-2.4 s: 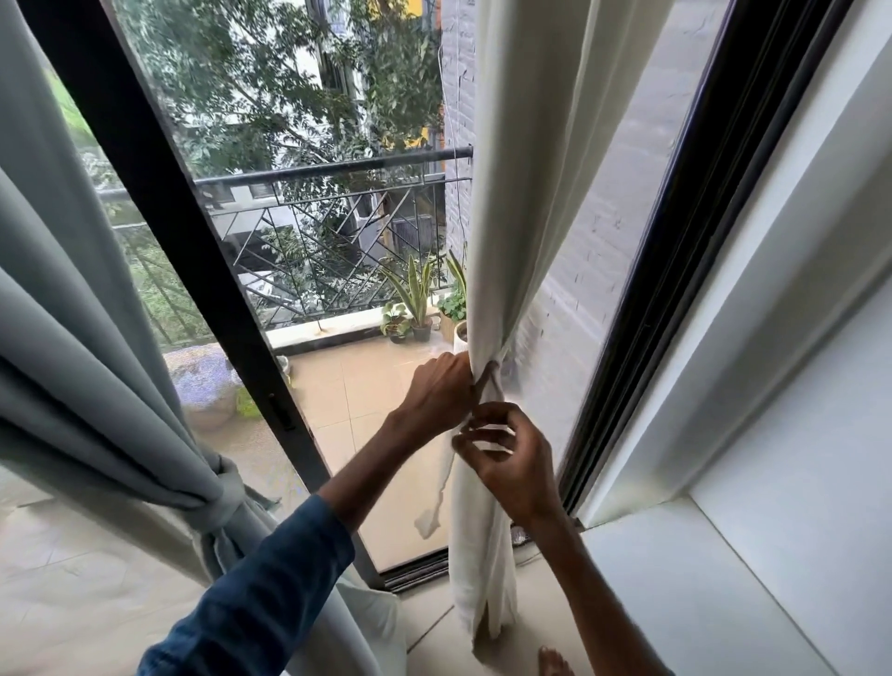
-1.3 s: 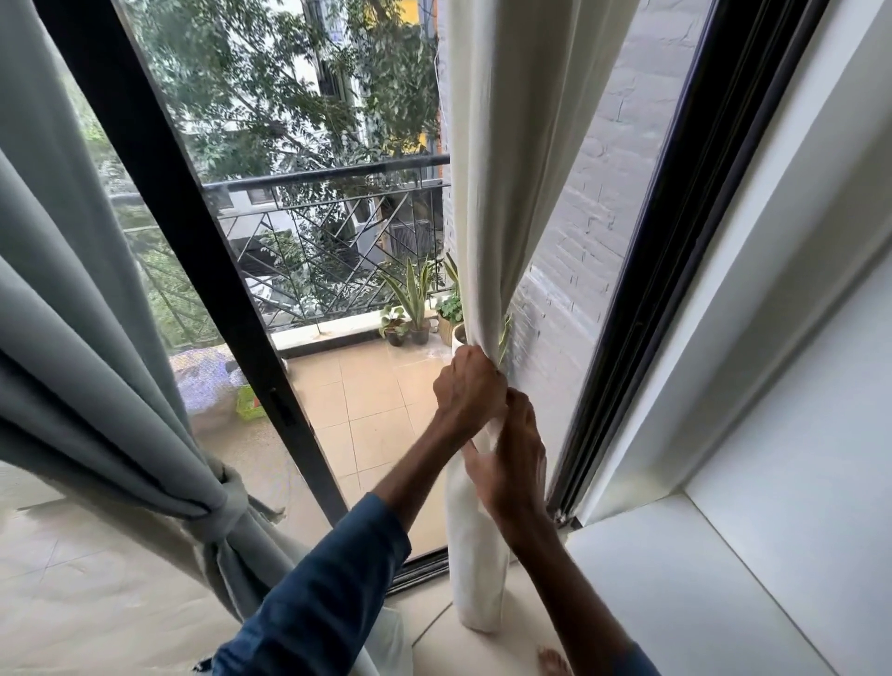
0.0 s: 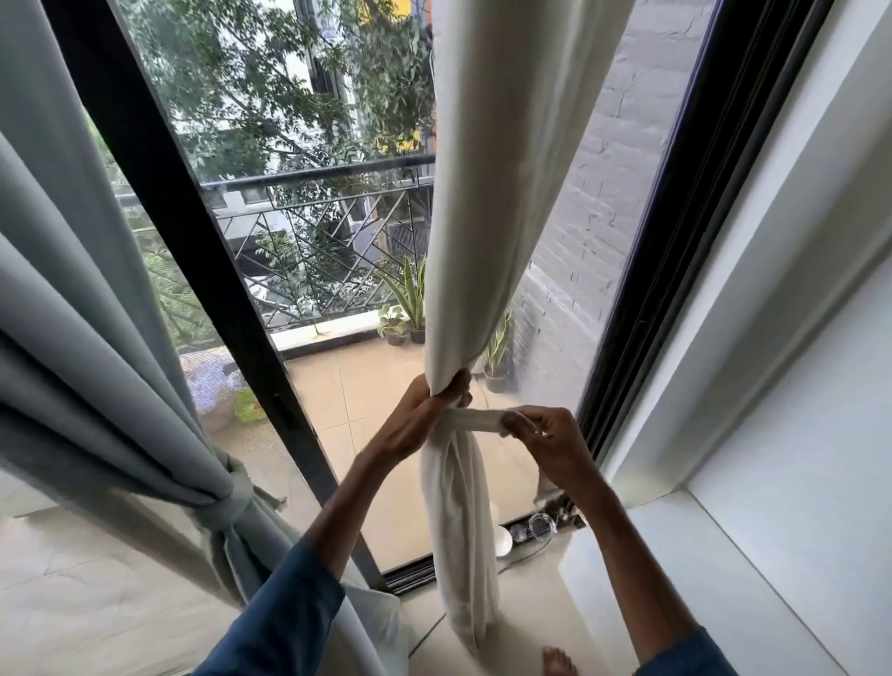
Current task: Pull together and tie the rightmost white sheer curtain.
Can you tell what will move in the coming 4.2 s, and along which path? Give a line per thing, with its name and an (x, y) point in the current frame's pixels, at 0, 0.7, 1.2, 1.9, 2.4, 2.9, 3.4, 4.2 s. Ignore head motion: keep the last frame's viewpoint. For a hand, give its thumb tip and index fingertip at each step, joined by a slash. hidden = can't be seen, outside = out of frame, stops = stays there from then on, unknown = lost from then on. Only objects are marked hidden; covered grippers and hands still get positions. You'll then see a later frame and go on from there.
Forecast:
white sheer curtain: (460, 328) (494, 346) (505, 357) (489, 328) (475, 330) (473, 342) (476, 344) (482, 340)
white fabric curtain tieback: (471, 420) (471, 425) (483, 444) (480, 436) stops
left hand: (470, 377)/(465, 399) (482, 437)/(487, 413) (493, 454)/(476, 435) (498, 400)/(489, 406) (483, 404)/(466, 407) (489, 421)/(489, 418) (478, 425)/(481, 409) (484, 411)/(494, 398)
right hand: (504, 413)/(495, 425) (487, 398)/(492, 397) (468, 382)/(446, 345) (494, 471)/(497, 444) (520, 450)/(513, 450) (519, 443)/(510, 427) (500, 435)/(509, 407) (503, 416)/(502, 403)

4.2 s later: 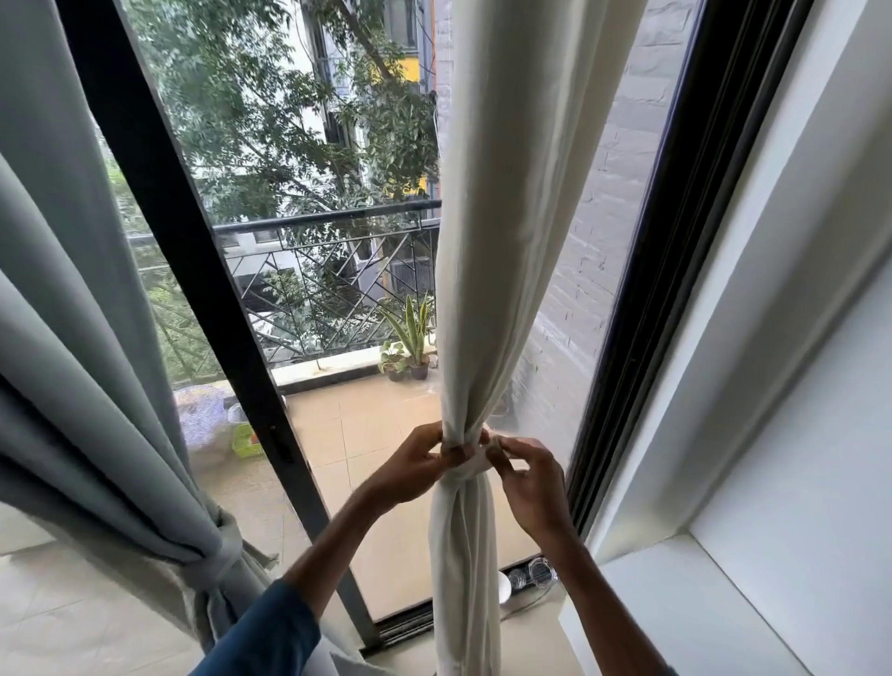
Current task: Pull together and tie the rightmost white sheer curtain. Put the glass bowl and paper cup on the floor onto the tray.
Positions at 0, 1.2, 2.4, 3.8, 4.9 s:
white sheer curtain: (474, 376) (487, 374) (410, 450) stops
white fabric curtain tieback: (470, 466) (476, 453) (455, 503) hidden hidden
left hand: (470, 445)/(481, 432) (478, 419)/(490, 430) (596, 576)/(578, 600) (522, 585)/(528, 602) (509, 598)/(520, 598)
right hand: (491, 450)/(490, 437) (491, 438)/(498, 432) (601, 532)/(595, 528) (538, 593)/(533, 600) (537, 593)/(530, 601)

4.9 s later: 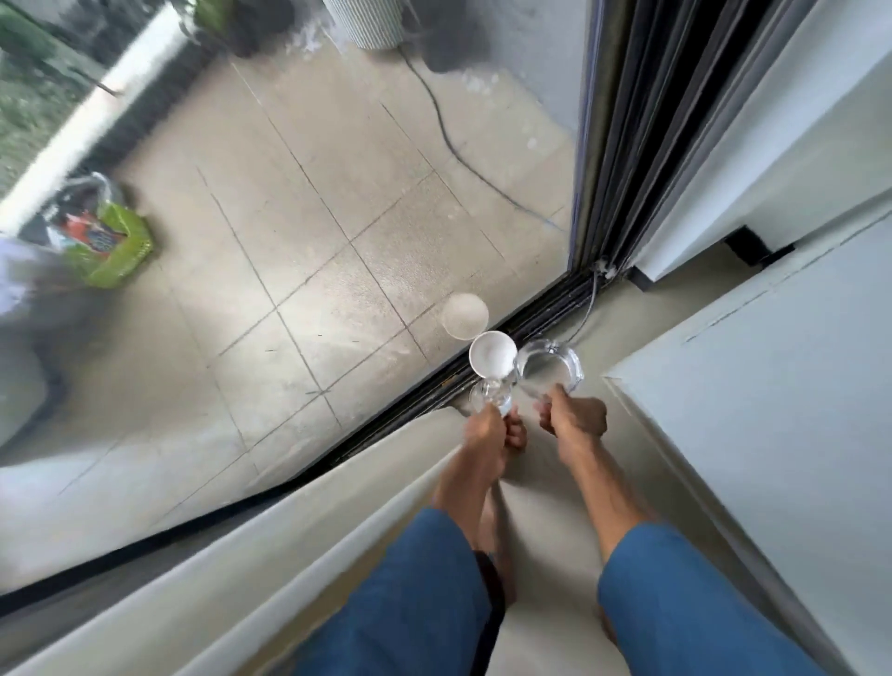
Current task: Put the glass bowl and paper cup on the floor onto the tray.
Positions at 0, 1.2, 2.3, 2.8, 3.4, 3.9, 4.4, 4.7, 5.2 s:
white sheer curtain: (223, 592) (223, 592) (223, 592) (223, 592) (223, 592) (223, 592) (90, 518) (226, 448) (261, 473)
wide clear glass bowl: (548, 369) hidden outside outside outside stops
small clear glass bowl: (489, 397) hidden outside outside hidden hidden hidden hidden hidden

